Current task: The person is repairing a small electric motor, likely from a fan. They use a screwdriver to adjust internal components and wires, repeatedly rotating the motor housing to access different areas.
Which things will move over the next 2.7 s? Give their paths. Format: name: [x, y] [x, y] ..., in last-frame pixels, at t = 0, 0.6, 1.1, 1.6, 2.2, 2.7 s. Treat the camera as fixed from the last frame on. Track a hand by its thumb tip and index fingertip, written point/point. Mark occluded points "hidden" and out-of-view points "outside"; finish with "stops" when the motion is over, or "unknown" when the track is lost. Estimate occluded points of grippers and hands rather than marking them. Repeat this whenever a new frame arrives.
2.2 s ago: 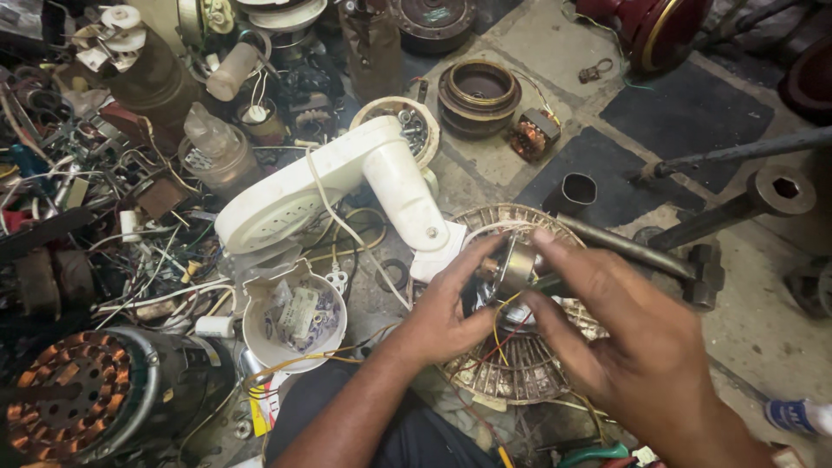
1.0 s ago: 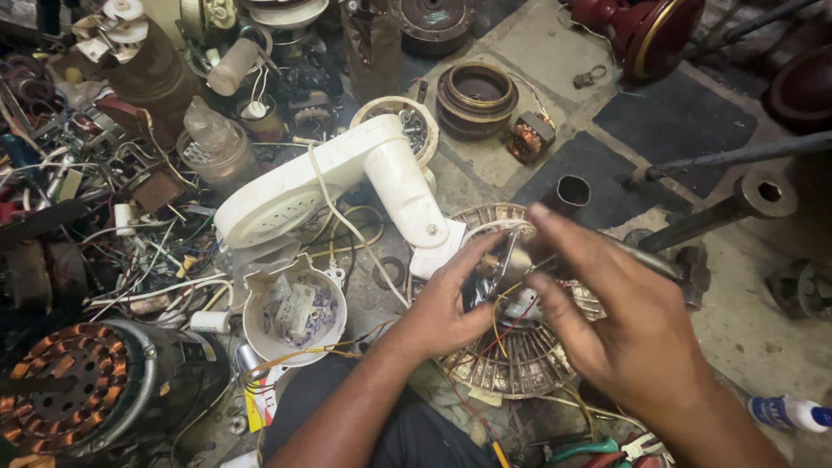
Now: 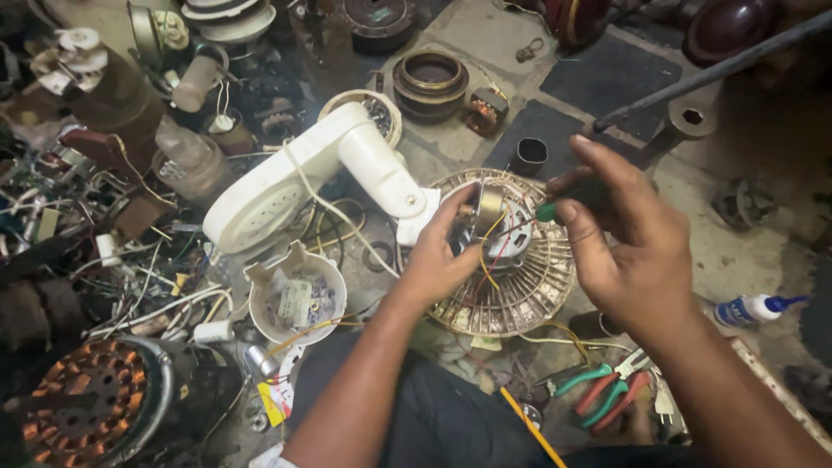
green-handled screwdriver: [567, 204] [626, 232] [497, 281] [514, 245] [518, 225] [687, 448]
small brass motor with red and yellow wires: [486, 211] [486, 209] [483, 208] [488, 206] [489, 192] [506, 218]
left hand: [480, 248]/[474, 186] [484, 253]/[478, 193] [477, 251]/[476, 198] [475, 245]/[474, 189] [458, 230]/[460, 180] [607, 446]/[619, 423]
right hand: [565, 207]/[581, 144] [606, 222]/[612, 205] [493, 291]/[499, 233] [492, 243]/[496, 225] [495, 229]/[502, 211] [637, 431]/[630, 408]

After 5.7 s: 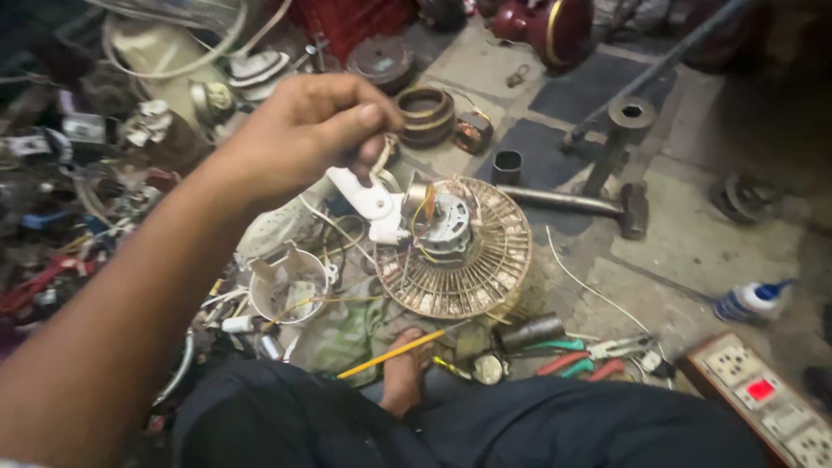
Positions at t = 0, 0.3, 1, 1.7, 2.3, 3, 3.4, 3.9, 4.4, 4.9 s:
green-handled screwdriver: hidden hidden hidden hidden hidden [505, 280] [466, 238] [438, 236] [437, 238] [442, 231]
left hand: [381, 115]/[392, 130] [334, 197]/[346, 196] [366, 263]/[366, 257] [368, 236]/[361, 233] [374, 244]/[366, 240] [415, 270]/[390, 228] [402, 248]/[395, 160] [404, 237]/[401, 162] [399, 236]/[402, 162] [399, 231]/[396, 164]

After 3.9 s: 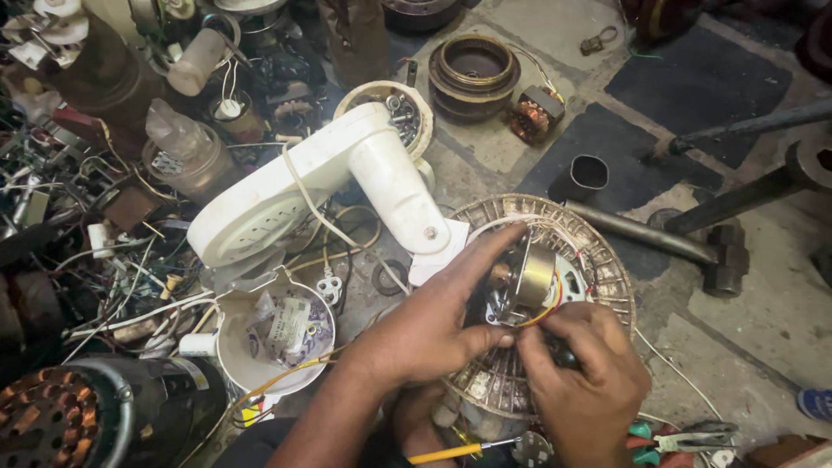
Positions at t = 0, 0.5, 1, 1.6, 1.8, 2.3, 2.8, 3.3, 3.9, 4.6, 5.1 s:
green-handled screwdriver: [562, 351] [557, 350] [566, 343] [578, 335] [578, 322] [572, 319] [561, 332] [562, 328] [567, 323] [565, 334] [564, 336]
left hand: [509, 344]/[518, 225] [498, 335]/[519, 225] [504, 336]/[514, 229] [497, 340]/[509, 235] [495, 337]/[511, 231] [496, 332]/[509, 230] [503, 331]/[501, 232] [499, 330]/[500, 232] [500, 333]/[508, 233] [505, 336]/[514, 234] [507, 337]/[516, 235]
right hand: [528, 324]/[546, 316] [530, 331]/[538, 320] [530, 326]/[542, 311] [535, 334]/[542, 313] [535, 326]/[542, 306] [523, 321]/[533, 297] [519, 324]/[521, 291] [515, 325]/[523, 292] [523, 320]/[534, 302] stops

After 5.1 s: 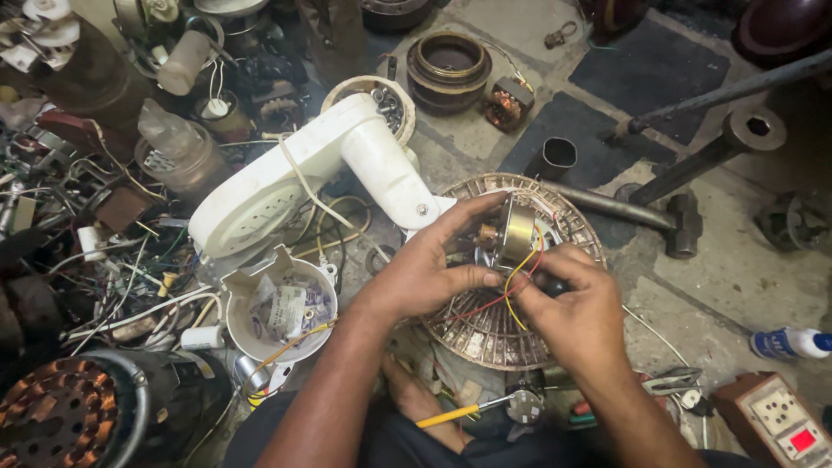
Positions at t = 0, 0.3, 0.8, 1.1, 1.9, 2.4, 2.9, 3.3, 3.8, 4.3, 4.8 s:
green-handled screwdriver: [551, 285] [551, 284] [549, 283] [551, 288] [625, 264] [685, 244] [609, 250] [588, 261] [597, 253] [576, 250] [555, 247]
right hand: [514, 279]/[522, 260] [516, 279]/[522, 261] [514, 279]/[523, 265] [513, 278]/[525, 258] [606, 246]/[602, 211] [675, 235]/[679, 206] [606, 257]/[631, 201] [592, 281]/[621, 232] [591, 281]/[617, 232] [542, 276]/[554, 218] [531, 258]/[525, 204]

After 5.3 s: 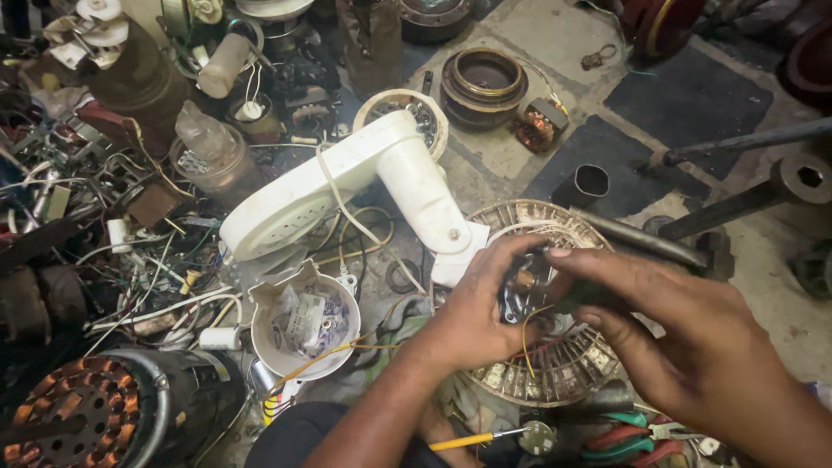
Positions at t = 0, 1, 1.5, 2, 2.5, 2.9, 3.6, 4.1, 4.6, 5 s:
green-handled screwdriver: [578, 298] [567, 294] [585, 290] [577, 294] [571, 292] [566, 288] [572, 296] [587, 289] [576, 292] [590, 364]
left hand: [544, 329]/[539, 239] [534, 325]/[535, 235] [535, 325]/[536, 233] [535, 326]/[535, 234] [537, 327]/[535, 233] [541, 327]/[534, 233] [539, 328]/[535, 231] [533, 314]/[531, 228] [541, 319]/[528, 236] [537, 319]/[522, 231]
right hand: [589, 322]/[571, 257] [574, 314]/[565, 253] [578, 308]/[582, 243] [562, 307]/[568, 241] [558, 303]/[565, 234] [559, 297]/[565, 225] [562, 307]/[568, 237] [564, 296]/[567, 234] [567, 293]/[571, 254] [694, 392]/[702, 397]

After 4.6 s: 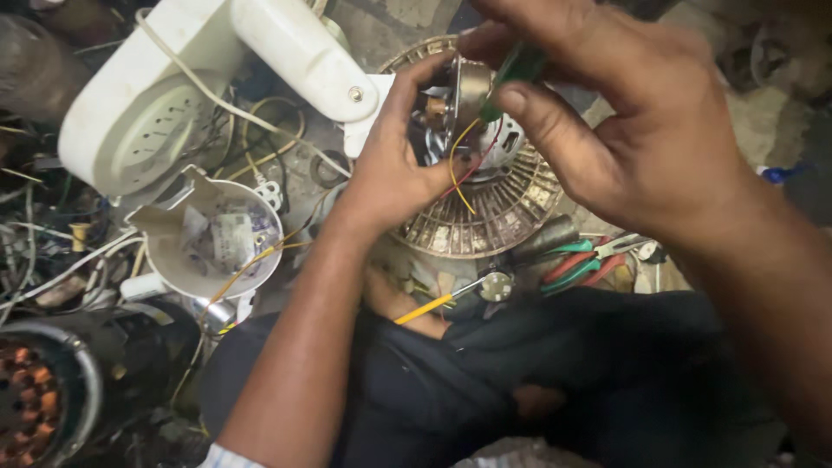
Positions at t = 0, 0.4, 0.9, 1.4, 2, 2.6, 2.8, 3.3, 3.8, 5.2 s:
green-handled screwdriver: [510, 83] [533, 215] [544, 273] stops
translucent yellow-handled screwdriver: hidden hidden hidden [716, 202] [569, 113] [507, 134] [536, 124] [549, 132] [548, 147] [575, 216]
small brass motor with red and yellow wires: [472, 91] [476, 107] [474, 90] [497, 105] [500, 100] [504, 97] [503, 99] [503, 98] [505, 99] [481, 130]
left hand: [479, 166]/[449, 58] [475, 165]/[440, 50] [483, 167]/[456, 34] [483, 173]/[471, 40] [476, 169]/[468, 35] [479, 170]/[471, 39] [478, 170]/[468, 37] [479, 167]/[465, 37] [481, 169]/[469, 31] [484, 192]/[458, 63]
right hand: [500, 99]/[496, 18] [645, 210]/[652, 214] [450, 310]/[453, 291] [603, 242]/[623, 194] [600, 126]/[637, 48] [529, 171]/[534, 92] [537, 158]/[553, 71] [572, 151]/[583, 84] [535, 189]/[567, 79] [566, 236]/[622, 161]

